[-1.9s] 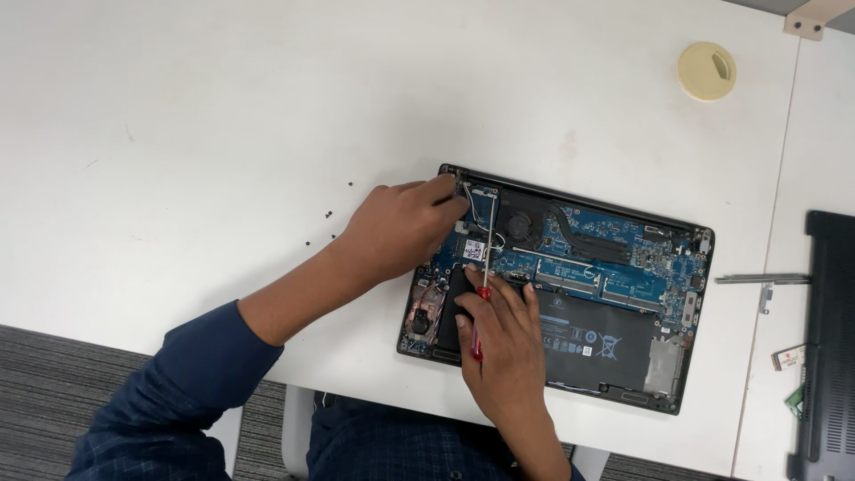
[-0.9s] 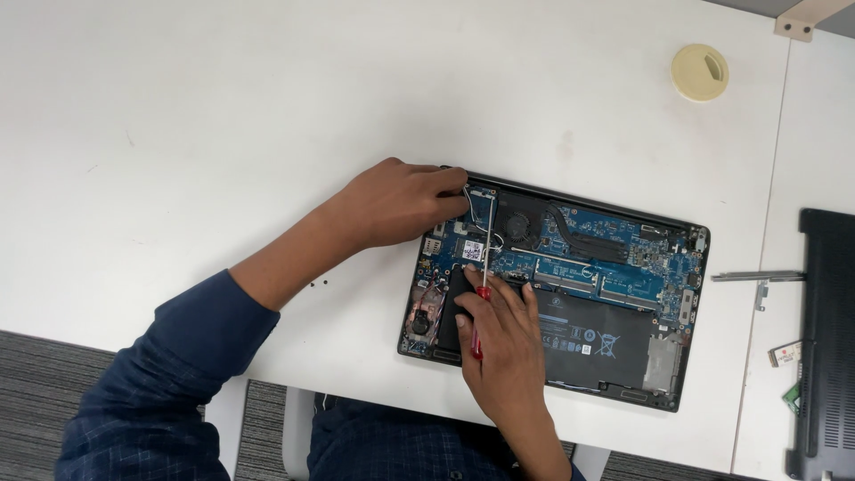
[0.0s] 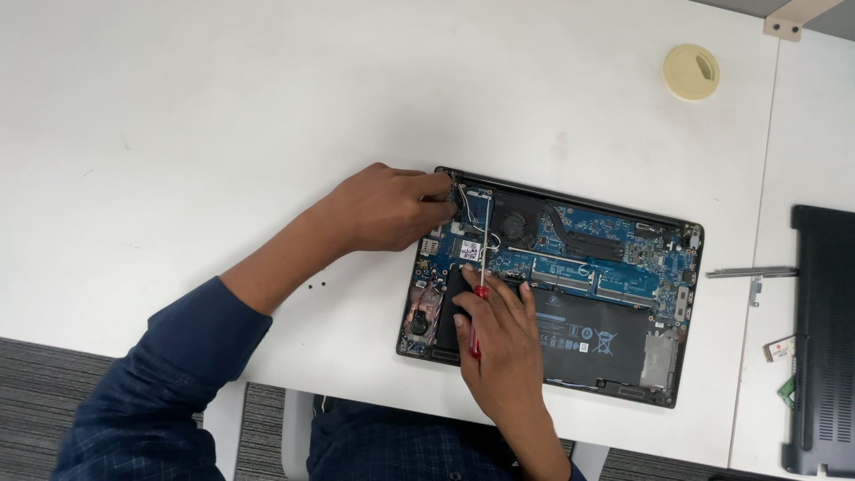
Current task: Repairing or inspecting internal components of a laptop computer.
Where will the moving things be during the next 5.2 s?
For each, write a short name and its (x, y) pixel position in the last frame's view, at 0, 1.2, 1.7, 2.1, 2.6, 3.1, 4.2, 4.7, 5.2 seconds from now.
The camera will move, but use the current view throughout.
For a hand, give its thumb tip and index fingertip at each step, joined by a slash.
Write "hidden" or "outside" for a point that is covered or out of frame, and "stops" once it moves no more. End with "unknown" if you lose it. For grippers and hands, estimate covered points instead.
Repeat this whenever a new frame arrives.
red-handled screwdriver: (482, 277) (479, 279) (481, 279) (482, 281) (480, 280) (543, 288) (726, 275) stops
blue-handled screwdriver: (583, 265) (583, 265) (583, 265) (583, 265) (583, 265) (583, 265) (581, 252) (600, 235) (744, 290)
left hand: (437, 218)/(443, 214) (428, 220)/(444, 213) (434, 228)/(429, 229) (445, 233)/(439, 235) (421, 216)/(443, 203) (447, 246)/(469, 202) (517, 348)/(491, 268) (512, 343)/(498, 275) (515, 342)/(494, 278)
right hand: (458, 318)/(459, 301) (458, 319)/(460, 300) (460, 317)/(460, 299) (459, 317)/(458, 300) (457, 321)/(456, 302) (475, 323)/(481, 306) (672, 279)/(676, 257) (649, 274)/(637, 254) (757, 339)/(763, 332)

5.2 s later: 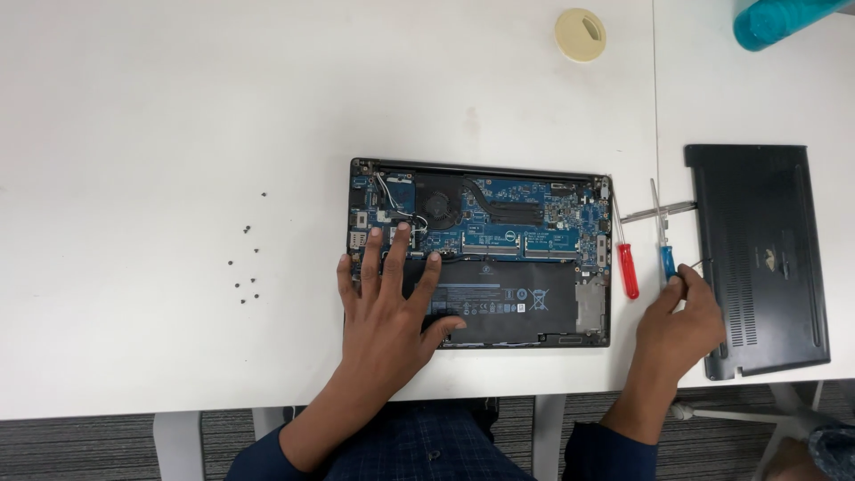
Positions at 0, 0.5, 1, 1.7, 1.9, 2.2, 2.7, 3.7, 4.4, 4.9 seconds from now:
open laptop with exposed motherboard: (480, 255) (480, 255) (480, 255) (465, 258) (453, 257) (449, 259) (453, 260) stops
left hand: (465, 325)/(436, 266) (470, 326)/(433, 264) (456, 314)/(403, 239) (368, 277)/(323, 235) (356, 276)/(312, 236) (372, 273)/(320, 230) (321, 248)/(316, 230) (328, 246)/(322, 230) stops
right hand: (681, 280)/(685, 273) (660, 276)/(673, 268) (603, 271)/(618, 251) (590, 280)/(597, 262) (580, 282)/(585, 266) (579, 275)/(586, 257) (593, 254)/(592, 241) (580, 256)/(586, 253) (584, 211)/(577, 199) (580, 213)/(577, 208)

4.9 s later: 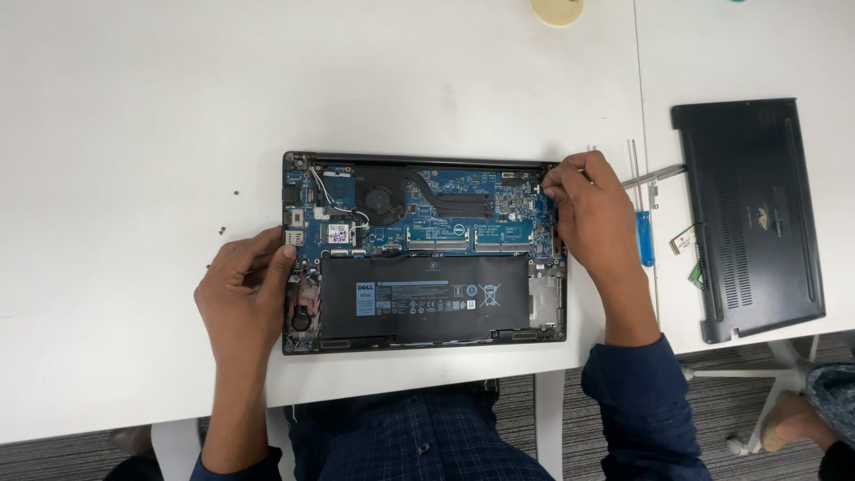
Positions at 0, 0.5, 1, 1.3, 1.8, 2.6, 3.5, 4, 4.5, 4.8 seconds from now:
left hand: (291, 248)/(282, 231) (288, 250)/(279, 231) (288, 249)/(279, 232) (290, 251)/(280, 234) (290, 249)/(281, 234) (294, 257)/(287, 240) (306, 293)/(293, 265) (267, 304)/(262, 287) (277, 306)/(277, 294) (282, 312)/(287, 296)
right hand: (553, 188)/(550, 183) (575, 176)/(567, 170) (550, 171)/(543, 163) (553, 168)/(543, 165) (552, 166)/(543, 164) (440, 242)/(431, 210) (403, 268)/(404, 245) (409, 261)/(409, 254) stops

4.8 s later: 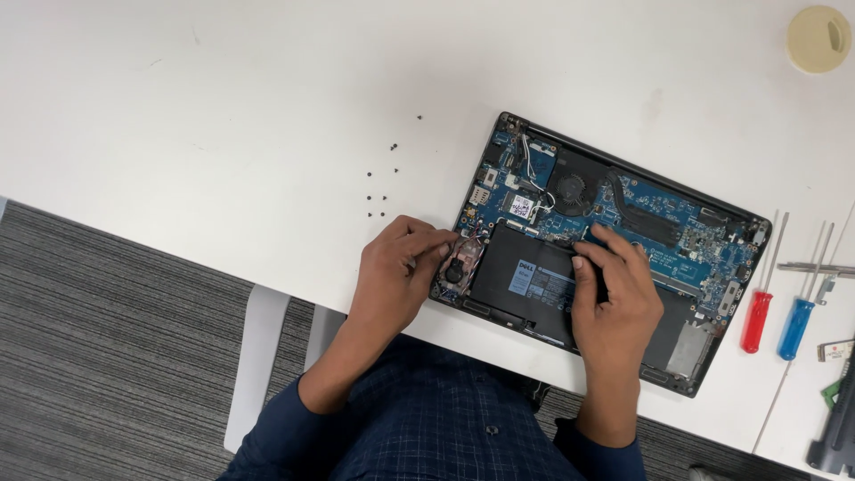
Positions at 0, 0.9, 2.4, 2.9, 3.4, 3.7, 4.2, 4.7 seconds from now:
open laptop with exposed motherboard: (601, 254) (601, 254) (592, 245) (585, 239) (592, 243) (584, 247) (594, 251) (586, 256)
left hand: (442, 246)/(453, 233) (450, 246)/(446, 238) (440, 256)/(434, 251) (471, 281)/(454, 269) (474, 283)/(459, 273) (463, 274)/(451, 265) (516, 251)/(514, 232) (530, 203)/(551, 177)
right hand: (580, 256)/(580, 246) (576, 257)/(581, 245) (606, 295)/(623, 263) (649, 332)/(690, 303) (641, 330)/(676, 307) (637, 338)/(664, 312) (634, 337)/(664, 317) (645, 332)/(667, 320)

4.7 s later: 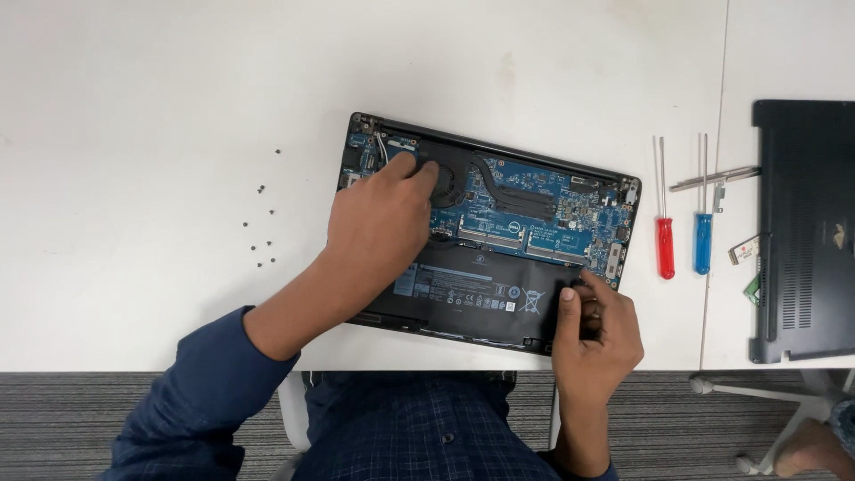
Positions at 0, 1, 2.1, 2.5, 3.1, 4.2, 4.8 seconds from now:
open laptop with exposed motherboard: (478, 237) (488, 242) (488, 242) (488, 242) (488, 242) (492, 242) (502, 237)
red-handled screwdriver: (664, 211) (664, 211) (664, 211) (664, 211) (664, 211) (545, 159) (542, 165)
left hand: (417, 198)/(430, 166) (436, 212)/(451, 175) (427, 183)/(450, 174) (438, 182)/(450, 174) (423, 206)/(441, 180) (395, 213)/(367, 160) (406, 257)/(363, 208)
right hand: (567, 289)/(584, 272) (569, 288)/(589, 269) (566, 287)/(586, 268) (567, 287)/(588, 267) (658, 259)/(681, 245) (559, 163)/(566, 141) (525, 167)/(531, 149)

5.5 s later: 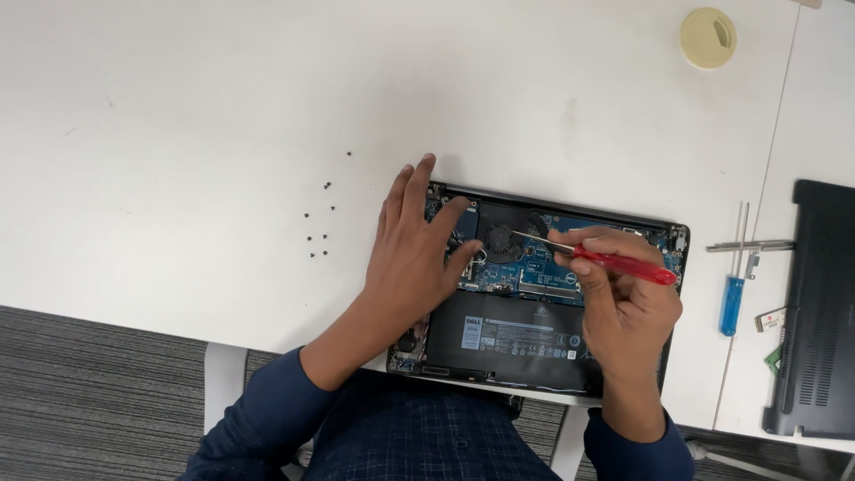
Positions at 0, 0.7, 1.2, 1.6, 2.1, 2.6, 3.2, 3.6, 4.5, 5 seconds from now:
red-handled screwdriver: (593, 257) (595, 257) (594, 257) (593, 256) (590, 258) (590, 256) (588, 258) (585, 259) (574, 246) (570, 249)
left hand: (476, 247)/(459, 202) (459, 198)/(452, 198) (470, 201)/(455, 209) (462, 200)/(458, 199) (458, 204)/(440, 213) (458, 203)/(441, 212) (471, 206)/(455, 213) (470, 210)/(462, 209) (420, 258)/(420, 235) (422, 259)/(420, 236)
right hand: (577, 256)/(586, 240) (578, 258)/(592, 240) (577, 255)/(590, 240) (577, 255)/(588, 242) (575, 257)/(586, 242) (575, 255)/(585, 241) (572, 257)/(584, 242) (567, 256)/(576, 242) (558, 244)/(568, 232) (553, 246)/(567, 232)

